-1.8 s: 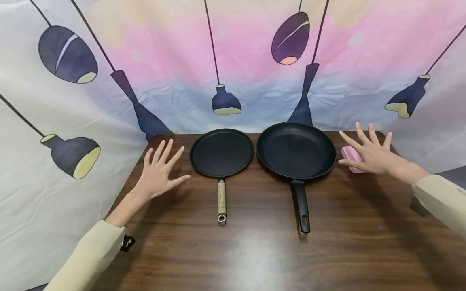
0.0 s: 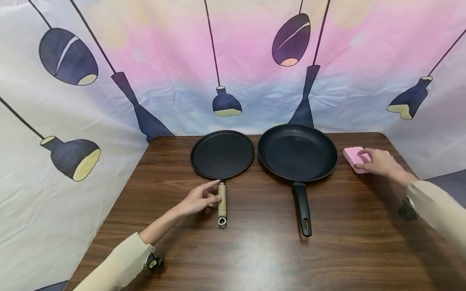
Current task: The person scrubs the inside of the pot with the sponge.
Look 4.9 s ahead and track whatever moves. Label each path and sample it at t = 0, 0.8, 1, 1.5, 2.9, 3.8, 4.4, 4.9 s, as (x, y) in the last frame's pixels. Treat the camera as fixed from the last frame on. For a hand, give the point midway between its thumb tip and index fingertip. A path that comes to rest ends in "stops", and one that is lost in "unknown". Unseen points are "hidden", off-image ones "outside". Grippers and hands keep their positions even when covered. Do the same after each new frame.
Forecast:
pink sponge: (358, 160) (331, 136) (312, 132) (264, 129) (237, 152) (210, 167) (203, 156) (206, 145)
right hand: (355, 159) (326, 137) (307, 133) (260, 131) (232, 152) (205, 171) (196, 160) (200, 150)

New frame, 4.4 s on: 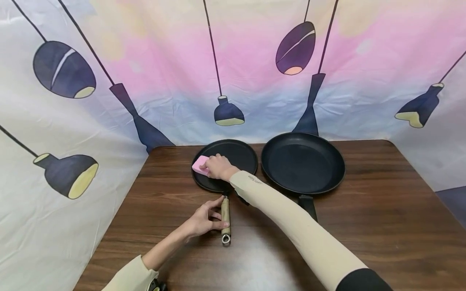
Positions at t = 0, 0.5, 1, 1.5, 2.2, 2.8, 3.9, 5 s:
pink sponge: (205, 167) (207, 155) (222, 148) (237, 151) (237, 169) (219, 178) (207, 158) (239, 157)
right hand: (198, 171) (202, 160) (215, 153) (231, 155) (231, 172) (214, 182) (201, 160) (234, 161)

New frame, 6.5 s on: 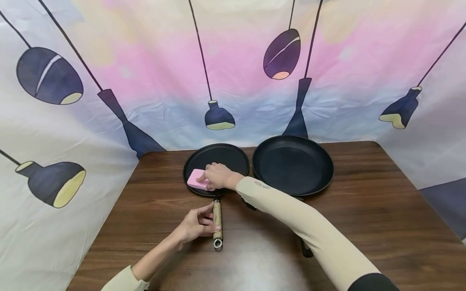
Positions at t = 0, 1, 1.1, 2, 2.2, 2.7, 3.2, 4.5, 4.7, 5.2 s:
pink sponge: (199, 180) (217, 153) (222, 152) (227, 172) (220, 179) (197, 178) (204, 157) (213, 183) (217, 168) (225, 153)
right hand: (195, 184) (211, 155) (216, 155) (223, 177) (216, 184) (193, 182) (199, 161) (211, 186) (214, 172) (218, 157)

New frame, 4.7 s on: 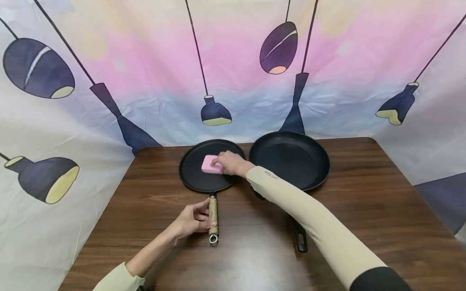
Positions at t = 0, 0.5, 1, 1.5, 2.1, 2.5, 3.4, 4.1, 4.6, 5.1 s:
pink sponge: (213, 165) (221, 149) (206, 180) (206, 155) (193, 167) (209, 178) (280, 146) (280, 144) (309, 142) (328, 163)
left hand: (206, 213) (206, 212) (207, 213) (206, 213) (206, 213) (207, 211) (294, 213) stops
right hand: (210, 169) (214, 154) (204, 183) (202, 160) (190, 170) (206, 181) (275, 147) (276, 146) (305, 141) (320, 163)

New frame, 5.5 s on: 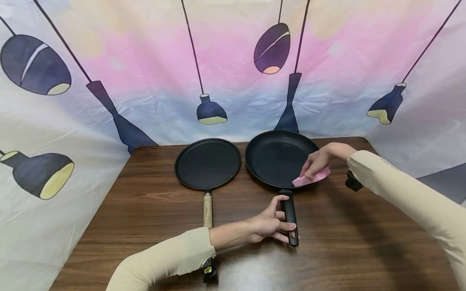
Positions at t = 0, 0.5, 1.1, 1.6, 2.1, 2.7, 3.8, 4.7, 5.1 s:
pink sponge: (311, 176) (273, 177) (259, 145) (284, 140) (301, 164) (265, 168) (300, 161) (262, 152) (286, 142)
right hand: (299, 180) (265, 175) (253, 146) (281, 140) (291, 165) (259, 171) (292, 162) (258, 156) (282, 146)

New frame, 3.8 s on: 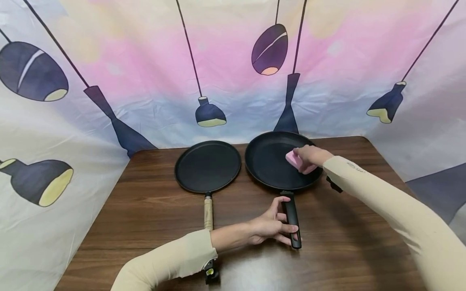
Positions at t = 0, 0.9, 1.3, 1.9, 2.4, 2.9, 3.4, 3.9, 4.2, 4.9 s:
pink sponge: (300, 162) (262, 153) (286, 143) (289, 173) (262, 163) (267, 149) (290, 153) (278, 176) (264, 163) (280, 165)
right hand: (292, 163) (258, 157) (282, 147) (284, 175) (257, 167) (264, 153) (286, 157) (276, 180) (261, 166) (277, 169)

